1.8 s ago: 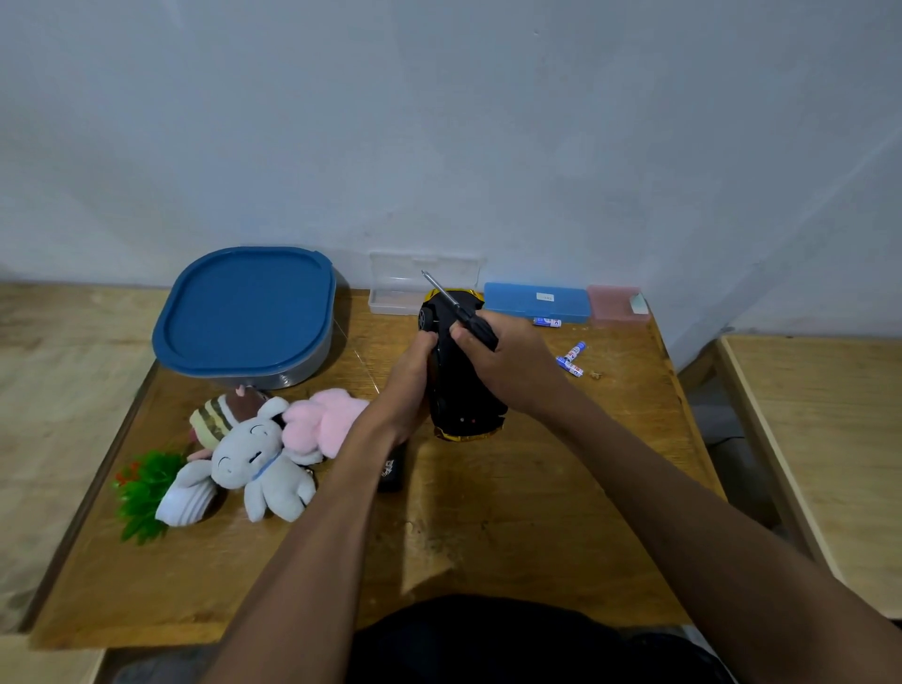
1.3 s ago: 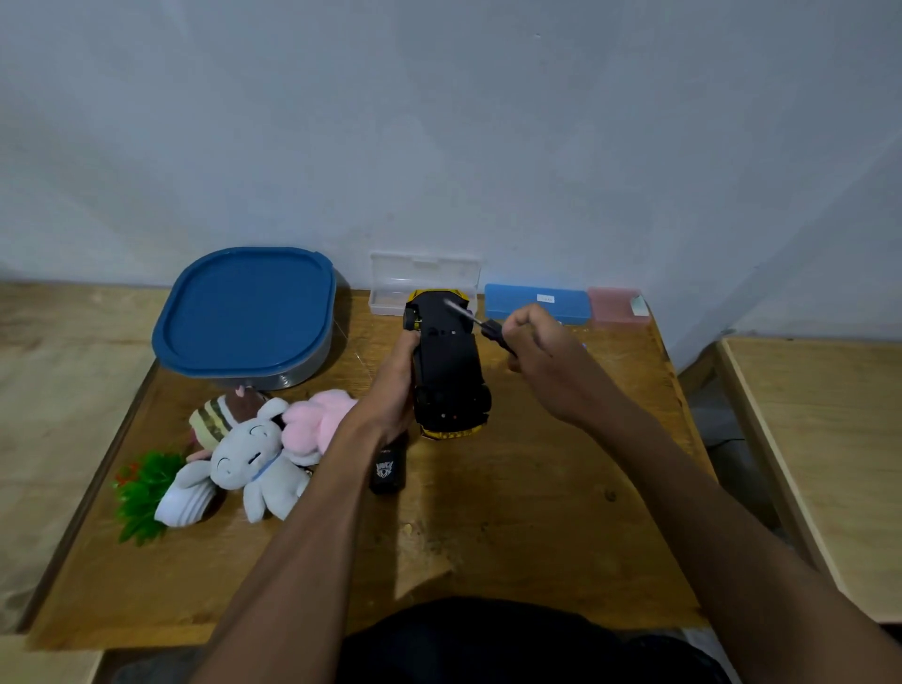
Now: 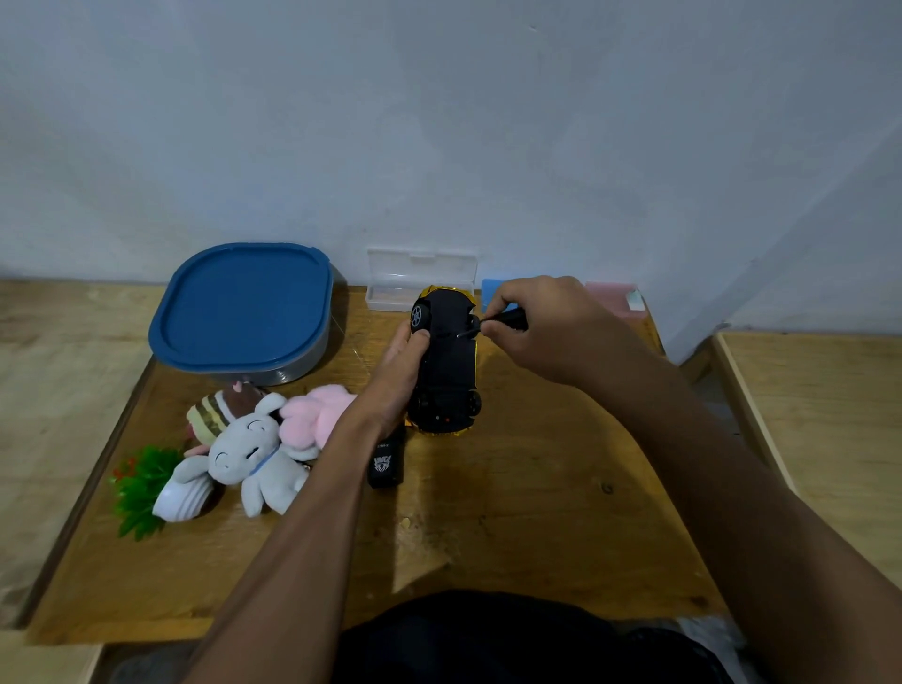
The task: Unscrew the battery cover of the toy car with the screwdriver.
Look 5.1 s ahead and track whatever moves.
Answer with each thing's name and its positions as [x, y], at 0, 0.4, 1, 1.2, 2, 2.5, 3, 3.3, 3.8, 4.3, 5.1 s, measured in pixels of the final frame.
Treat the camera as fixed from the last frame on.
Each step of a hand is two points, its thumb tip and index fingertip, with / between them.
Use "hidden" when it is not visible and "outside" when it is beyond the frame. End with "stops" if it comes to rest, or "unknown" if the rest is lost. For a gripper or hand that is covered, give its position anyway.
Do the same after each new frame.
black-handled screwdriver: [499, 323] [501, 317] [496, 320] [496, 325] [503, 332] [506, 331] [502, 336] [501, 343] [504, 343] [504, 349] [507, 354]
left hand: [432, 329]/[447, 316] [430, 332]/[445, 319] [428, 330]/[443, 320] [428, 329]/[441, 318] [430, 329]/[444, 317] [434, 331]/[445, 320] [426, 330]/[436, 323] [430, 331]/[440, 322] [428, 331]/[438, 323] [430, 335]/[438, 328] [434, 342]/[440, 335]
right hand: [485, 312]/[488, 324] [485, 315]/[491, 294] [502, 322]/[491, 301] [494, 303]/[518, 303] [500, 341]/[495, 324] [505, 334]/[496, 319] [500, 339]/[507, 338] [495, 328]/[504, 334] [490, 334]/[501, 339] [491, 343]/[508, 348] [500, 360]/[498, 347]

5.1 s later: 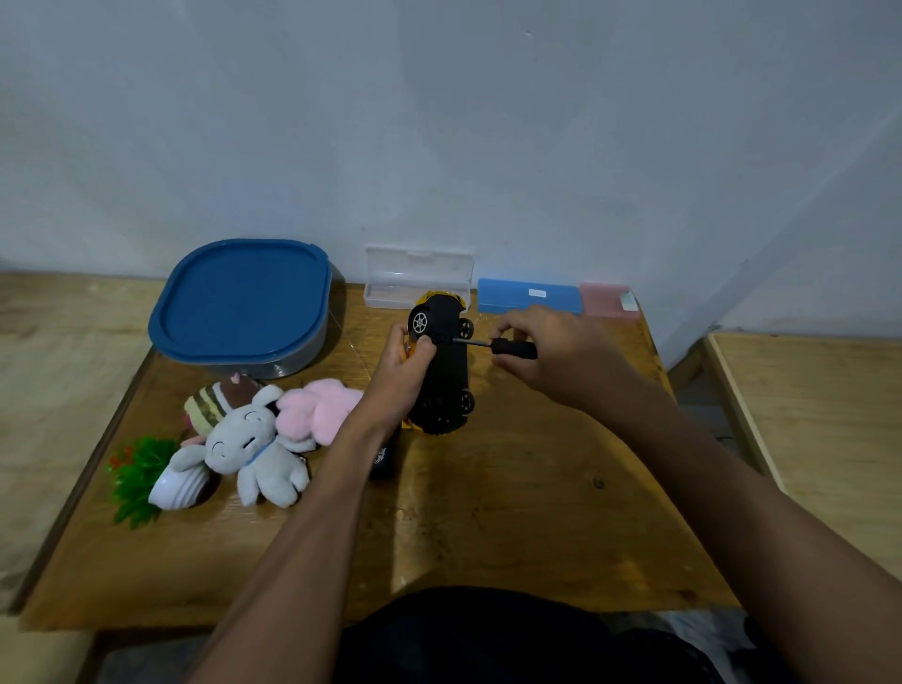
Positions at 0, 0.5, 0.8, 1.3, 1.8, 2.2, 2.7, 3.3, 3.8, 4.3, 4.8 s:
black and yellow toy car: [440, 362] [446, 363] [448, 363] [447, 364] [447, 364] [447, 368] [448, 370] [450, 376] [458, 388] [462, 392] [461, 396]
black-handled screwdriver: [500, 346] [507, 342] [510, 343] [510, 343] [509, 347] [508, 351] [510, 355] [514, 365] stops
black battery cover: [448, 367] [456, 367] [458, 368] [457, 367] [457, 368] [457, 372] [458, 374] [460, 381] [464, 391] stops
left hand: [430, 335]/[436, 328] [438, 338]/[441, 329] [441, 337]/[444, 328] [446, 339]/[444, 329] [442, 338]/[441, 330] [441, 345]/[440, 336] [443, 348]/[442, 337] [442, 350]/[447, 344] [446, 358]/[454, 352] [453, 366]/[457, 358] [456, 365]/[464, 356]
right hand: [493, 351]/[492, 339] [500, 348]/[490, 334] [497, 333]/[513, 353] [489, 333]/[498, 324] [485, 340]/[496, 341] [494, 359]/[496, 345] [501, 367]/[497, 354] [500, 371]/[498, 357] [479, 368]/[482, 359] [485, 365]/[479, 370] [492, 366]/[484, 372]

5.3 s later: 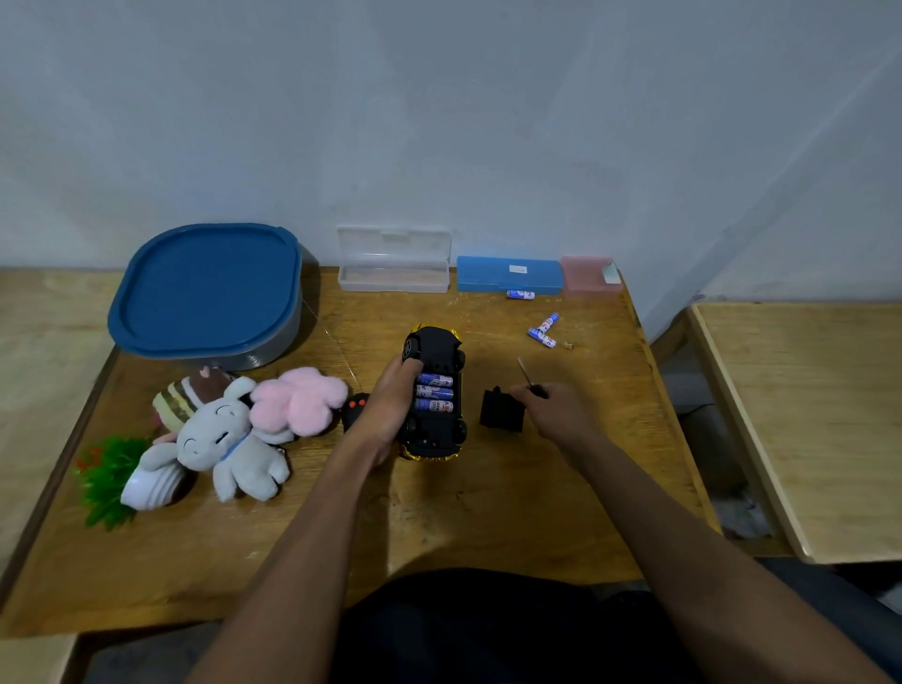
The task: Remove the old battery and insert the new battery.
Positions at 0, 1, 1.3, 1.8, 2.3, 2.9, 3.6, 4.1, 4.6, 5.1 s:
black and yellow toy car: [433, 394] [444, 401] [445, 401] [442, 399] [448, 394] [449, 392] [460, 392] [480, 378] [489, 372] [497, 349]
black-handled screwdriver: [534, 385] [542, 402] [544, 408] [547, 419] stops
black battery cover: [502, 410] [519, 421] stops
blue and white AA battery: [434, 392] [447, 399] [447, 399] [442, 398] [447, 393] [455, 386] [566, 382] [567, 373] [576, 362] hidden
blue and white AA battery: [434, 405] [448, 411] [449, 412] [444, 412] hidden hidden [470, 395] [498, 376] [510, 368] [524, 341]
blue and white AA battery: [435, 379] [449, 386] [449, 386] [444, 384] [451, 381] [459, 377] [468, 372] [493, 355] [503, 348] [516, 323]
left hand: [427, 364]/[438, 369] [429, 370]/[447, 378] [431, 370]/[453, 383] [428, 371]/[446, 372] [443, 366]/[442, 369] [433, 361]/[466, 370] [449, 356]/[477, 371] [472, 341]/[498, 356] [481, 334]/[504, 348] [494, 309]/[516, 323]
right hand: [516, 383]/[510, 395] [530, 396]/[535, 398] [532, 379]/[536, 376] [441, 388]/[455, 380] [443, 392]/[451, 397] [443, 387]/[444, 374] [561, 378]/[560, 400] [564, 369]/[566, 391] [571, 356]/[571, 371] [593, 293]/[593, 270]

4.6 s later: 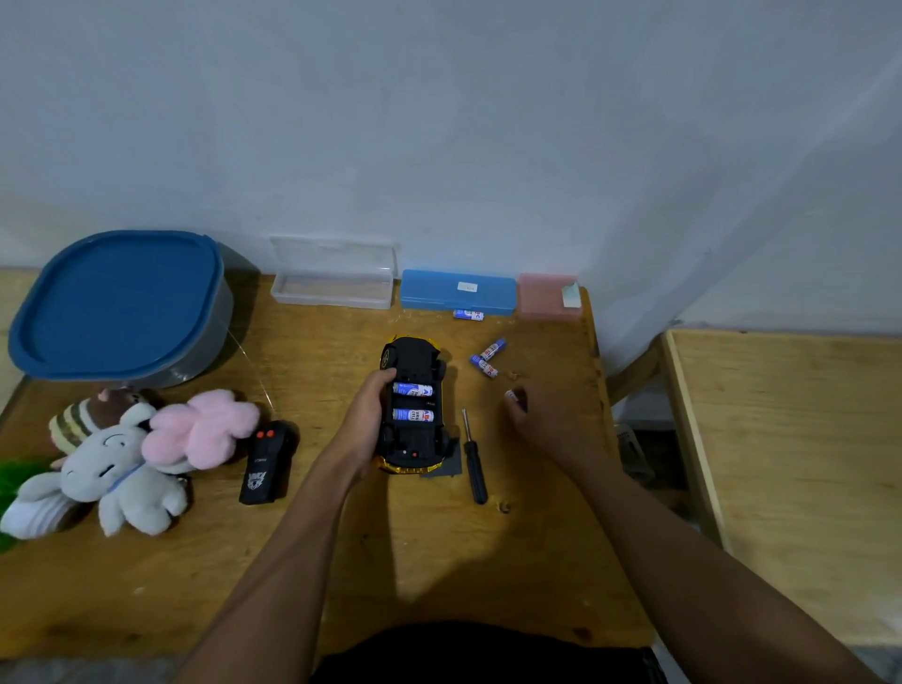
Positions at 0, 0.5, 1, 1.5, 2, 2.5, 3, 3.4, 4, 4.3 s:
black and yellow toy car: [413, 405] [425, 379] [413, 388] [399, 386] [393, 377] [393, 377] [393, 377] [393, 377] [393, 377] [402, 387]
blue and white AA battery: [513, 398] hidden hidden hidden [535, 398] stops
blue and white AA battery: [413, 415] [433, 384] [420, 387] [404, 387] hidden hidden hidden hidden [400, 391] [397, 393]
blue and white AA battery: [413, 389] [431, 360] [420, 369] [408, 369] [407, 368] stops
left hand: [392, 370]/[421, 385] [411, 342]/[438, 357] [402, 350]/[417, 362] [392, 346]/[401, 362] [445, 318]/[433, 305] [539, 312]/[514, 277] [538, 309]/[515, 284] [542, 313]/[516, 290] [385, 356]/[362, 344] [380, 394]/[382, 397]
right hand: [508, 391]/[509, 406] [549, 316]/[553, 290] [533, 373]/[528, 373] [527, 381]/[530, 371] [572, 315]/[575, 293] [556, 323]/[563, 309] [546, 308]/[553, 298] [573, 273]/[575, 267] [448, 371]/[443, 363] [400, 366]/[401, 350]

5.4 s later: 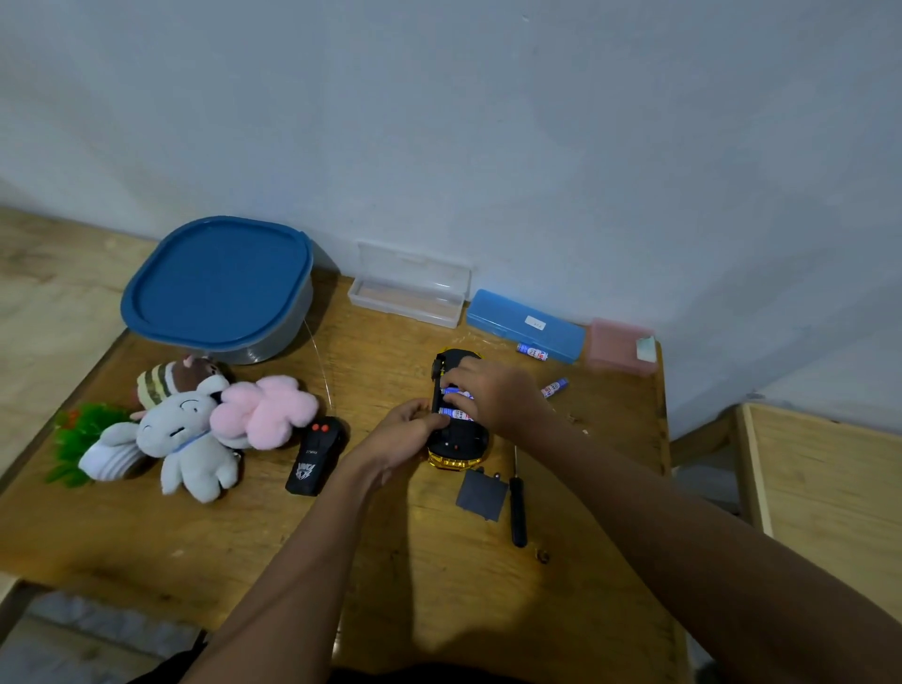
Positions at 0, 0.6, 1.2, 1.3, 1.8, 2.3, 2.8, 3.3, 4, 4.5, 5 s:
black and yellow toy car: [458, 409] [450, 395] [441, 396] [442, 393] [439, 396] [436, 402] [443, 405] [437, 403] [439, 396] stops
blue and white AA battery: [455, 413] [435, 405] [414, 410] [415, 409] [416, 414] [417, 418] [420, 423] [410, 422] [416, 417] [420, 415] [424, 413]
blue and white AA battery: [458, 394] [447, 378] [435, 383] [436, 383] [430, 385] [426, 391] [434, 396] [425, 395] [430, 389] [440, 389] [433, 384]
left hand: [444, 422]/[451, 417] [436, 403]/[436, 390] [421, 410]/[424, 394] [422, 408]/[424, 392] [421, 413]/[422, 394] [409, 415]/[414, 394] [417, 423]/[427, 398] [412, 426]/[422, 405] [408, 431]/[413, 388] [422, 432]/[414, 379] [415, 423]/[412, 371]
right hand: [448, 394]/[447, 386] [437, 374]/[445, 370] [434, 389]/[434, 377] [429, 381]/[434, 373] [420, 387]/[422, 378] [470, 397]/[465, 389] [456, 402]/[446, 412] [454, 397]/[445, 418] [415, 410]/[435, 431] [408, 412]/[430, 425] [413, 406]/[432, 394]

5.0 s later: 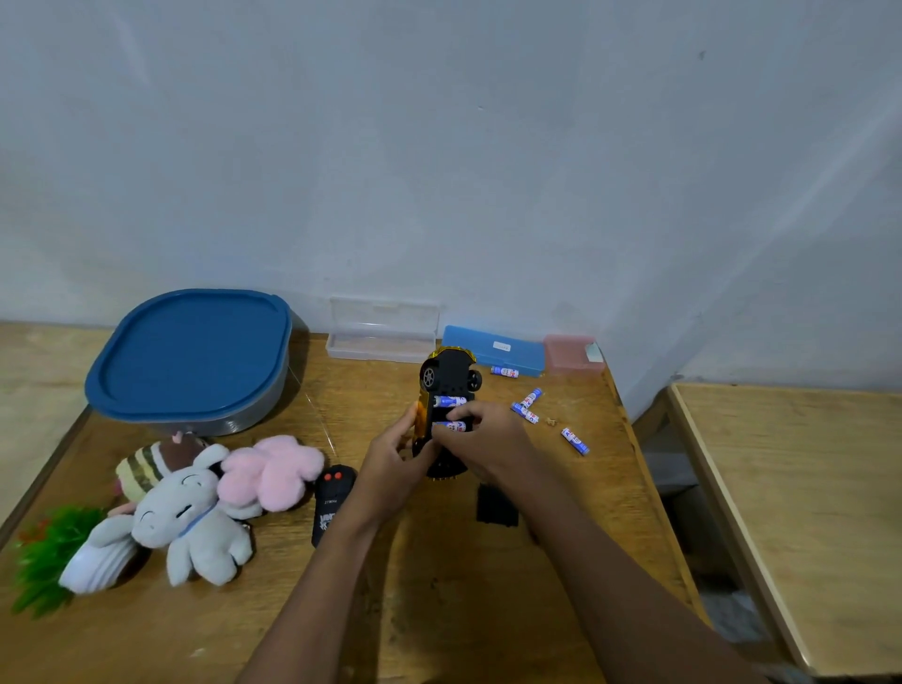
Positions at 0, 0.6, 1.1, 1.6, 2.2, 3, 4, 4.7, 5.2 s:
black and yellow toy car: [448, 412] [437, 408] [436, 411] [442, 423] [439, 422] [437, 419] [436, 416] [442, 429] [431, 427]
blue and white AA battery: [452, 426] [444, 425] [494, 396] [454, 422] [449, 415] [443, 400] [446, 402] [445, 413] [472, 384]
blue and white AA battery: [450, 402] [440, 398] [437, 398] [439, 407] [436, 408] [430, 402] [431, 402] [433, 409] [433, 413]
left hand: [439, 442]/[424, 397] [431, 434]/[414, 399] [429, 428]/[410, 397] [432, 440]/[425, 412] [427, 440]/[431, 409] [425, 433]/[433, 403] [426, 431]/[434, 405] [428, 444]/[443, 420] [415, 440]/[426, 420]
right hand: [437, 425]/[446, 414] [434, 426]/[432, 412] [484, 398]/[478, 406] [443, 407]/[449, 405] [438, 414]/[440, 412] [435, 408]/[438, 398] [429, 409]/[426, 402] [436, 426]/[439, 419] [452, 395]/[459, 401]

